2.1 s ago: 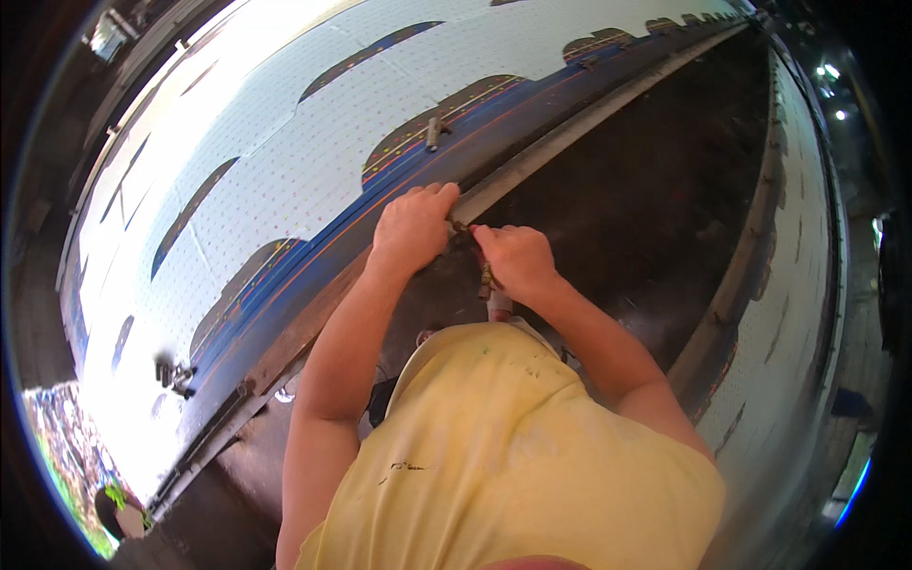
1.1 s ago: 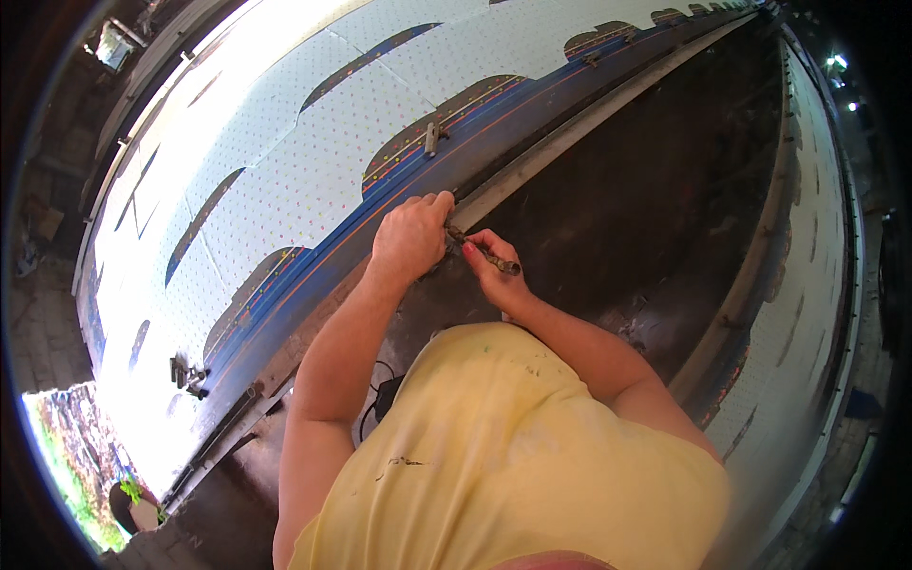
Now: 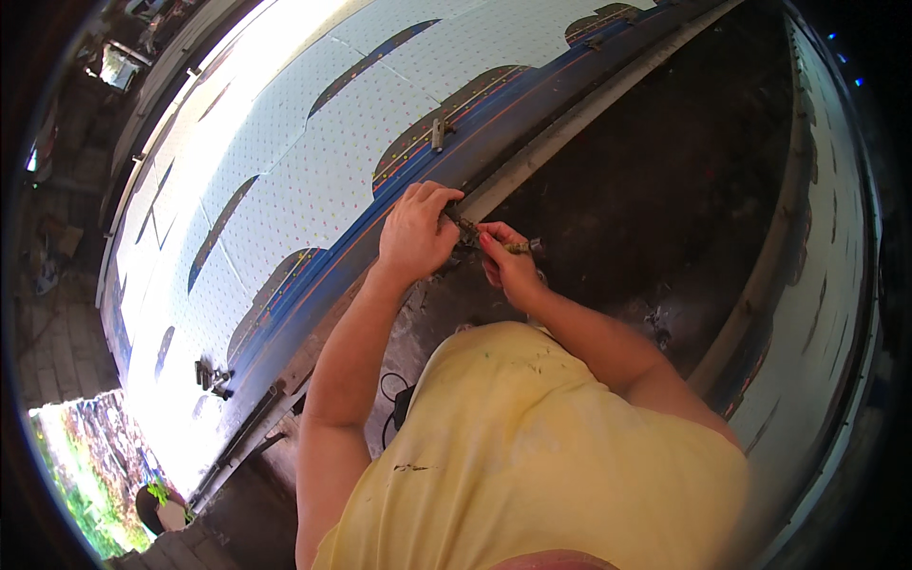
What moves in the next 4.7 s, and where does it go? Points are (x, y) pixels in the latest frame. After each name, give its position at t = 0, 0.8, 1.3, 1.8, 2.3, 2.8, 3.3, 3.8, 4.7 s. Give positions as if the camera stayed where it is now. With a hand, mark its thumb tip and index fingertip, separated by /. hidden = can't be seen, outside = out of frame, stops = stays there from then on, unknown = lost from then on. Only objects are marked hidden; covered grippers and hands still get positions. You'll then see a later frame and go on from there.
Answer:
Y-shaped metal socket wrench: (493, 241) (488, 270) (485, 280) (471, 309) (471, 330) (476, 323) (476, 302) (483, 304) (534, 203)
left hand: (443, 219)/(457, 195) (434, 216)/(450, 196) (430, 213)/(448, 195) (432, 214)/(448, 195) (432, 214)/(449, 197) (431, 213)/(448, 197) (432, 212)/(449, 195) (428, 209)/(447, 197) (444, 242)/(415, 232)
right hand: (481, 233)/(474, 231) (473, 277)/(466, 257) (464, 279)/(449, 273) (457, 318)/(445, 320) (459, 343)/(447, 344) (461, 335)/(447, 335) (454, 307)/(440, 310) (465, 320)/(453, 323) (518, 227)/(515, 213)

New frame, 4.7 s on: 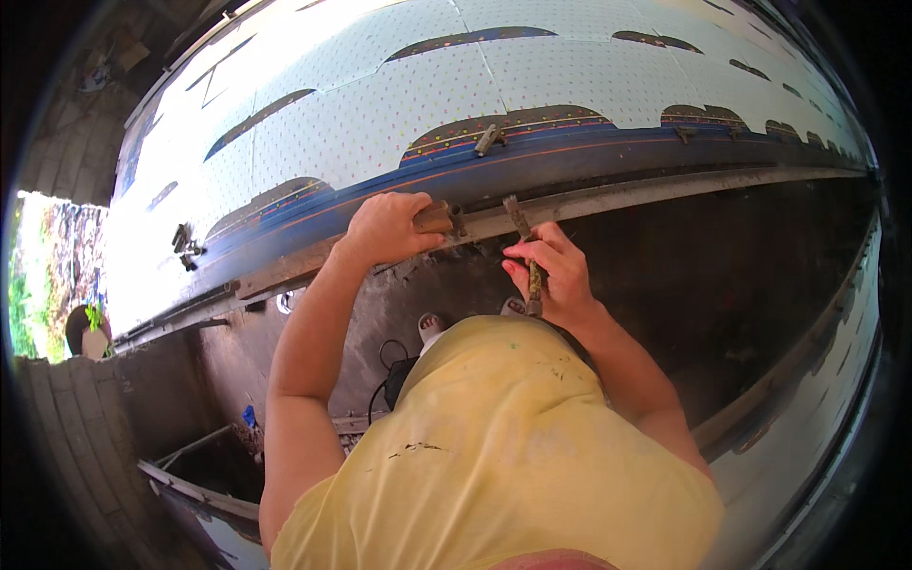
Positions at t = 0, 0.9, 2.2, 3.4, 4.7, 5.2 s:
Y-shaped metal socket wrench: (530, 254) (484, 247) (678, 187) (611, 93) stops
long wooden stick: (335, 252) (338, 251) (334, 252) (334, 260) (601, 201) (570, 193)
small metal stop clamp with bolt: (487, 140) (487, 140) (487, 140) (484, 147) (723, 185) (716, 178)
left hand: (440, 238)/(421, 216) (446, 241)/(426, 218) (412, 263)/(415, 226) (426, 268)/(399, 245) (683, 208)/(671, 181) (661, 201)/(643, 176)
right hand: (509, 264)/(513, 251) (469, 249)/(472, 263) (663, 176)/(651, 177) (491, 158)/(479, 153) (716, 197)/(721, 180) (707, 189)/(711, 171)

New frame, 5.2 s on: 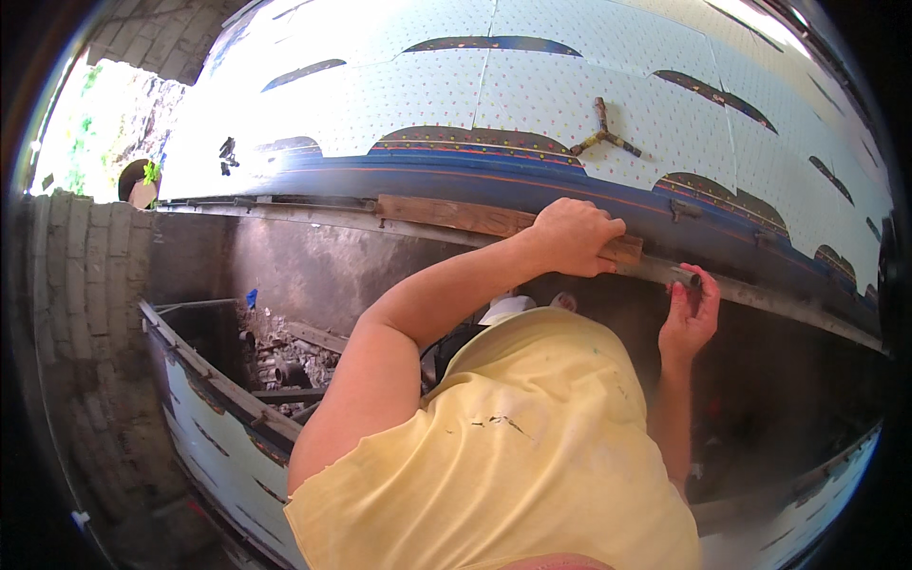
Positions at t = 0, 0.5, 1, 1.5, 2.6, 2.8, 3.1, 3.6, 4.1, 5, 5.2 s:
Y-shaped metal socket wrench: (604, 135) (604, 135) (604, 135) (604, 135) (604, 135) (604, 135) (601, 137) (687, 260) (629, 313) (628, 301) (628, 304)
small metal stop clamp with bolt: (685, 276) (653, 261) (646, 257) (641, 260) hidden hidden hidden hidden (636, 269) stops
left hand: (611, 272)/(607, 237) (608, 264)/(601, 233) (604, 270)/(600, 236) (607, 270)/(630, 229) (628, 261)/(633, 254) (624, 264)/(626, 258) (626, 263)/(637, 253) (631, 257)/(636, 251) (628, 252)/(636, 247) (607, 252)/(626, 243) (610, 252)/(628, 243)
right hand: (679, 284)/(693, 266) (654, 274)/(658, 249) (646, 271)/(647, 246) (640, 266)/(642, 242) (661, 255)/(664, 249) (646, 204)/(648, 193) (609, 152)/(602, 145) (674, 256)/(687, 241) (630, 310)/(634, 301) (616, 287)/(612, 283) (624, 293)/(613, 287)

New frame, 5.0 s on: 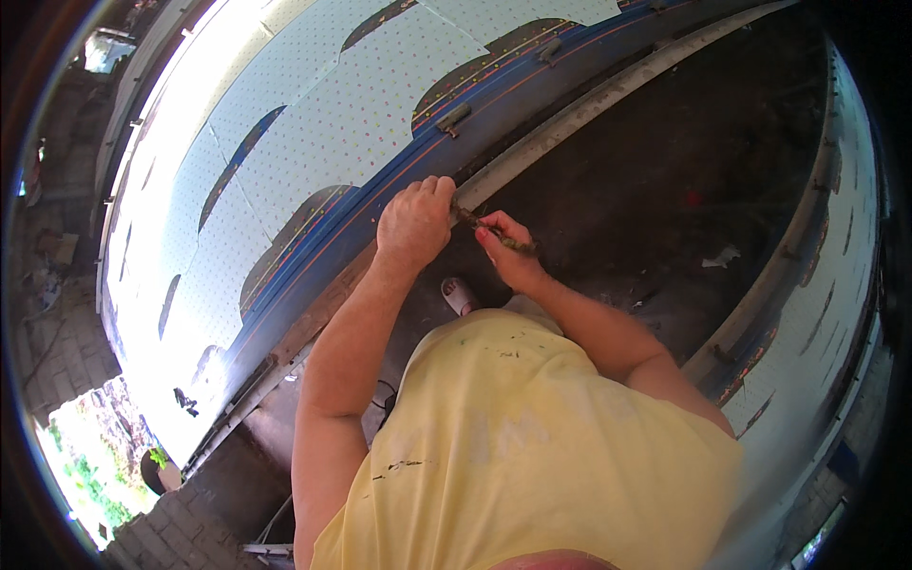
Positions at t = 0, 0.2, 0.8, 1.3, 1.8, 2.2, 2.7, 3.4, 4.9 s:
Y-shaped metal socket wrench: (492, 231) (491, 234) (488, 238) (492, 240) (492, 237) (502, 241) (486, 238) (490, 244) (535, 204)
left hand: (441, 214)/(445, 193) (441, 212)/(444, 191) (444, 210)/(454, 181) (447, 208)/(449, 195) (446, 212)/(448, 203) (445, 212)/(451, 191) (443, 208)/(451, 191) (446, 216)/(453, 199) (415, 236)/(395, 213)
right hand: (478, 227)/(473, 227) (488, 225)/(474, 232) (487, 233)/(488, 220) (482, 236)/(488, 223) (489, 230)/(480, 239) (495, 230)/(489, 234) (486, 239)/(486, 225) (480, 240)/(485, 228) (509, 202)/(513, 198)

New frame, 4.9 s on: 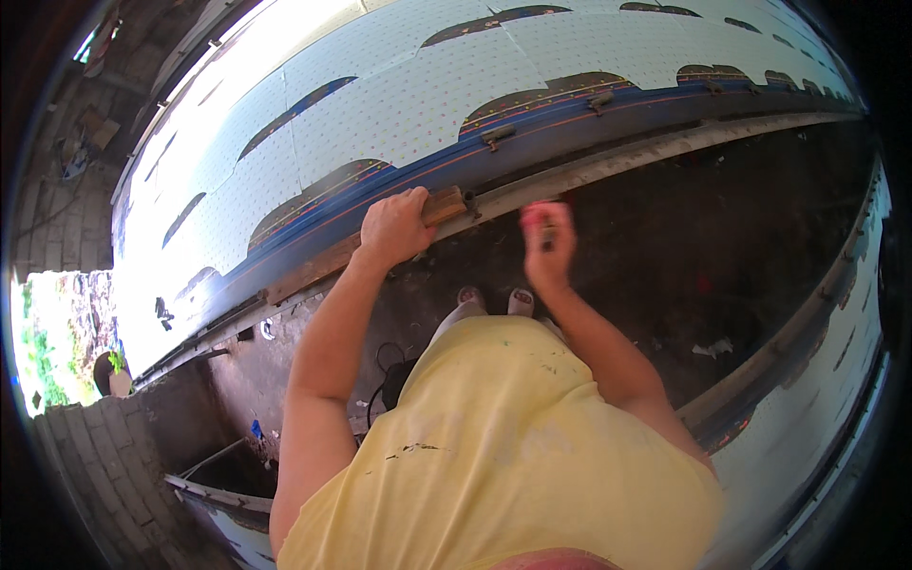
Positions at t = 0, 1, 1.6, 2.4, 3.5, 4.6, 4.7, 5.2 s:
Y-shaped metal socket wrench: (547, 231) (558, 260) (610, 261) (634, 91) (626, 80) stops
long wooden stick: (356, 248) (360, 248) (361, 245) (319, 164) (385, 122) (583, 163) stops
small metal stop clamp with bolt: (600, 100) (600, 100) (600, 100) (600, 100) (636, 98) (697, 131) (697, 130) (684, 132)
left hand: (431, 230)/(421, 203) (445, 232)/(432, 204) (439, 243)/(435, 209) (318, 147)/(277, 121) (428, 113)/(400, 98) (648, 157)/(638, 138) (644, 159)/(635, 139) (636, 160)/(632, 139)
right hand: (525, 223)/(529, 221) (540, 254)/(541, 264) (595, 258)/(591, 260) (634, 98)/(625, 89) (638, 110)/(640, 102) (688, 147)/(684, 125) (688, 147)/(684, 124) (674, 147)/(671, 124)

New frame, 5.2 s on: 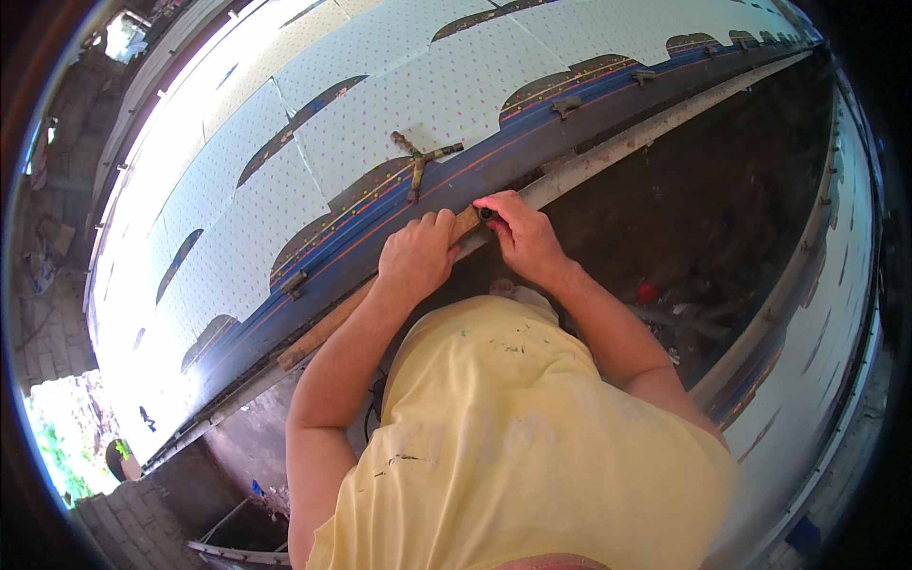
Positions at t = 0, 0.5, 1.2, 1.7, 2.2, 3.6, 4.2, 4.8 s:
long wooden stick: (375, 286) (373, 286) (368, 287) (189, 240) (284, 232) (386, 270) (379, 289) (379, 284)
small metal stop clamp with bolt: (487, 215) (485, 215) (483, 215) (486, 213) (486, 213) (519, 189) (493, 205) (488, 214)
left hand: (453, 251)/(441, 230) (461, 243)/(454, 209) (442, 246)/(434, 207) (149, 131)/(122, 132) (200, 246)/(177, 287) (438, 250)/(457, 212) (421, 272)/(418, 249) (419, 274)/(413, 248)
right hand: (496, 223)/(479, 202) (494, 224)/(478, 201) (483, 224)/(478, 202) (489, 221)/(479, 201) (488, 222)/(482, 199) (532, 186)/(535, 165) (512, 211)/(498, 189) (499, 223)/(483, 202)

